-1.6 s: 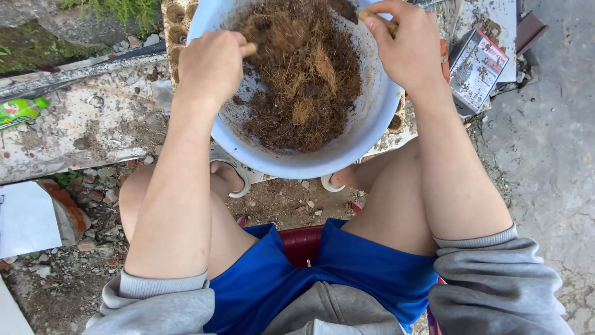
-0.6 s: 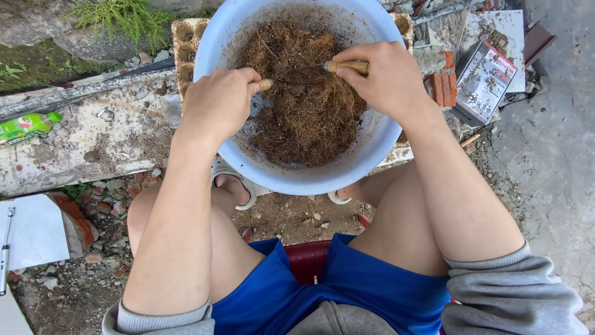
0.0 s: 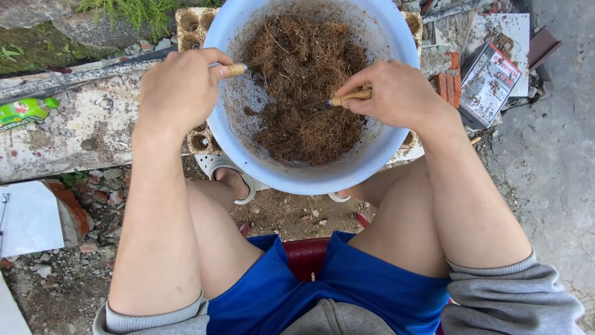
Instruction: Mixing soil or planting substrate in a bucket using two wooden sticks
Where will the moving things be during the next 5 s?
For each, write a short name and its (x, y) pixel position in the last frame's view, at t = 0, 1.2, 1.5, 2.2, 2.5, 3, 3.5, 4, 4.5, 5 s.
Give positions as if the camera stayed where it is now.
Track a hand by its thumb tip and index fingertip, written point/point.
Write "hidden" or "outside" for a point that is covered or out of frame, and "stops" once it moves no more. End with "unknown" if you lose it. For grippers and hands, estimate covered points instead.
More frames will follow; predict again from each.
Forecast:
small trowel with wooden handle: (238, 69) (239, 101) (226, 93) (231, 88) (237, 94) (244, 83) (245, 82) (240, 86) (245, 92) (250, 98)
small trowel with wooden handle: (339, 100) (302, 81) (305, 91) (290, 97) (335, 90) (291, 127) (286, 115) (377, 77) (359, 113) (328, 103)
left hand: (222, 67)/(230, 69) (215, 98)/(232, 101) (204, 89)/(221, 93) (216, 85)/(228, 88) (214, 92)/(230, 94) (231, 81)/(238, 82) (235, 80)/(238, 80) (226, 82)/(234, 87) (241, 103)/(234, 119) (238, 83)/(223, 109)
right hand: (342, 103)/(335, 101) (307, 83)/(299, 78) (313, 91)/(301, 86) (314, 98)/(288, 93) (339, 93)/(331, 89) (289, 124)/(294, 126) (283, 113)/(295, 115) (370, 73)/(381, 73) (357, 100)/(362, 110) (335, 89)/(331, 98)

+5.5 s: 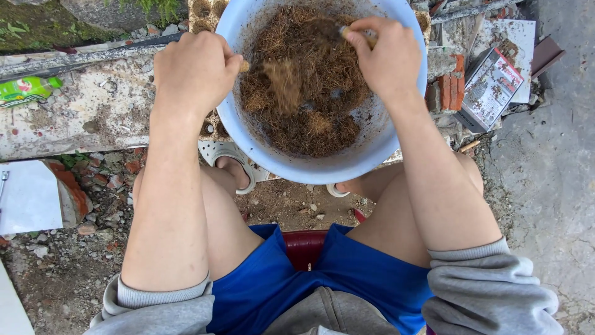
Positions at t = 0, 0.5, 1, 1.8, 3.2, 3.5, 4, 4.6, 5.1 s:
small trowel with wooden handle: (244, 66) (249, 102) (260, 96) (227, 50) (257, 56) (232, 72) (244, 104) (255, 101) (265, 58)
small trowel with wooden handle: (347, 33) (373, 62) (338, 106) (375, 28) (392, 40) (363, 92) (388, 98) (346, 103) (340, 52)
left hand: (237, 56)/(235, 74) (252, 101)/(233, 104) (256, 80)/(235, 97) (211, 36)/(208, 48) (245, 38)/(247, 51) (220, 55)/(215, 66) (237, 88)/(224, 107) (248, 76)/(250, 98) (246, 37)/(251, 51)
right hand: (347, 32)/(349, 31) (375, 56)/(381, 61) (343, 93)/(343, 110) (372, 31)/(377, 29) (393, 47)/(396, 44) (361, 90)/(366, 92) (388, 95)/(394, 98) (351, 92)/(353, 103) (345, 53)/(344, 53)

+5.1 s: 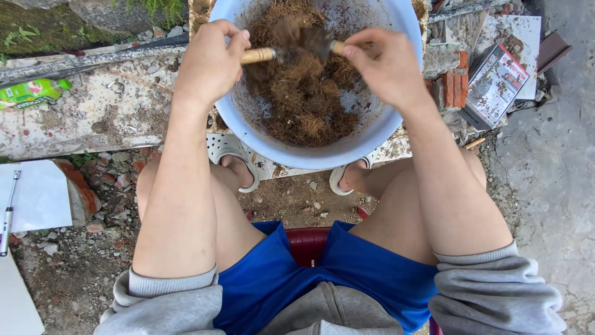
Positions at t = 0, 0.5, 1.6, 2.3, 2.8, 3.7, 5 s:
small trowel with wooden handle: (265, 55) (261, 36) (259, 88) (259, 46) (244, 99) (257, 39) (262, 77)
small trowel with wooden handle: (338, 47) (332, 131) (375, 81) (355, 37) (365, 73) (359, 31) (339, 79)
brown fibrous planting substrate: (299, 74) (307, 75) (303, 77) (296, 68) (300, 74) (298, 61) (299, 76)
left hand: (245, 34)/(250, 48) (243, 19)/(241, 30) (260, 77)/(241, 89) (241, 31)/(249, 50) (243, 83)/(234, 102) (241, 22)/(250, 38) (256, 57)/(256, 75)
right hand: (343, 49)/(343, 49) (330, 132)/(333, 131) (377, 73)/(383, 81) (365, 36)/(362, 37) (358, 73)/(368, 79) (368, 35)/(364, 27) (346, 72)/(343, 78)

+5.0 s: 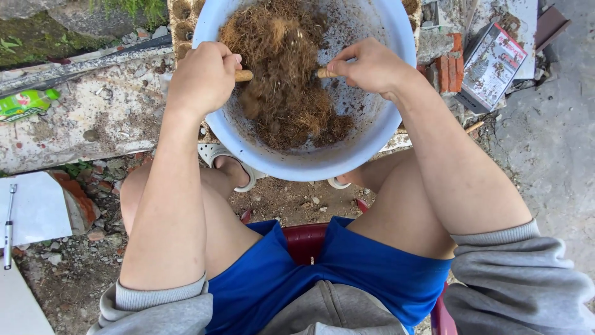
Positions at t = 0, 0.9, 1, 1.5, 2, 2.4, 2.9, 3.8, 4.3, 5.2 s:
small trowel with wooden handle: (244, 75) (222, 60) (238, 65) (256, 59) (235, 83) (221, 89) (231, 95) (234, 64) (244, 61) (231, 61)
small trowel with wooden handle: (324, 73) (345, 26) (340, 40) (339, 58) (331, 109) (382, 89) (340, 95) (342, 26) (332, 51) (382, 43)
left hand: (237, 56)/(238, 74) (221, 44)/(216, 57) (234, 47)/(227, 64) (237, 41)/(247, 59) (232, 66)/(227, 80) (220, 76)/(217, 87) (227, 89)/(225, 105) (237, 62)/(222, 70) (243, 58)/(237, 70) (233, 57)/(222, 67)
right hand: (331, 65)/(329, 72) (343, 23)/(347, 27) (337, 39)/(342, 44) (345, 52)/(345, 61) (329, 108)/(335, 110) (386, 85)/(385, 89) (336, 98)/(336, 92) (339, 23)/(345, 29) (341, 46)/(342, 48) (374, 41)/(379, 47)

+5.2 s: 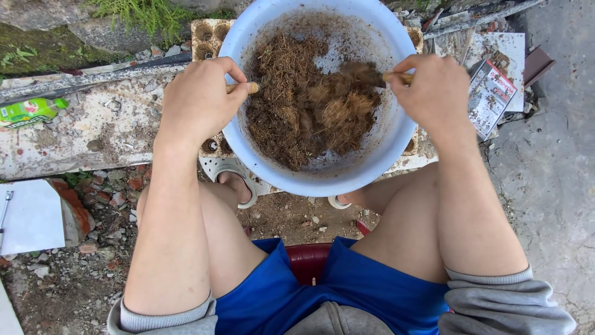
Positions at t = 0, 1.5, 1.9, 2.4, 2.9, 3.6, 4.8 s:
small trowel with wooden handle: (252, 87) (259, 108) (267, 77) (241, 111) (259, 129) (253, 82) (246, 97)
small trowel with wooden handle: (390, 77) (344, 106) (338, 71) (387, 102) (354, 135) (365, 108) (382, 80)
brown fibrous planting substrate: (303, 100) (303, 103) (293, 90) (302, 99) (304, 99) (299, 93) (305, 94)
left hand: (254, 84)/(242, 92) (255, 102)/(253, 123) (259, 71)/(260, 84) (241, 105)/(227, 111) (256, 112)/(247, 131) (244, 62)/(237, 70) (242, 85)/(228, 90)
right hand: (384, 75)/(387, 80) (354, 96)/(353, 101) (351, 64)/(350, 75) (384, 102)/(395, 100) (356, 123)/(354, 128) (370, 105)/(367, 105) (387, 76)/(387, 77)

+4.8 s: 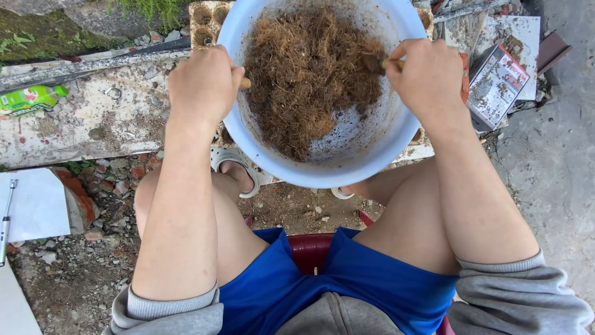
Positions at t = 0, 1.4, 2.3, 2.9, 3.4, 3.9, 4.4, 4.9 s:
small trowel with wooden handle: (244, 83) (228, 35) (265, 75) (245, 51) (258, 96) (281, 83) (268, 130) (267, 99)
small trowel with wooden handle: (388, 64) (380, 31) (350, 86) (344, 38) (345, 67) (366, 78) (370, 129) (333, 101)
brown fibrous planting substrate: (307, 79) (300, 70) (303, 81) (299, 80) (301, 88) (308, 91) (305, 88) (295, 74)
left hand: (241, 69)/(226, 75) (212, 26)/(212, 33) (256, 65)/(251, 87) (236, 44)/(230, 58) (251, 78)/(237, 97) (270, 67)/(262, 95) (268, 115)/(253, 135) (260, 78)/(268, 97)
right hand: (393, 60)/(393, 61) (381, 30)/(382, 29) (357, 80)/(352, 84) (349, 42)/(349, 32) (340, 67)/(346, 69) (369, 76)/(372, 83) (371, 119)/(371, 121) (340, 97)/(333, 98)

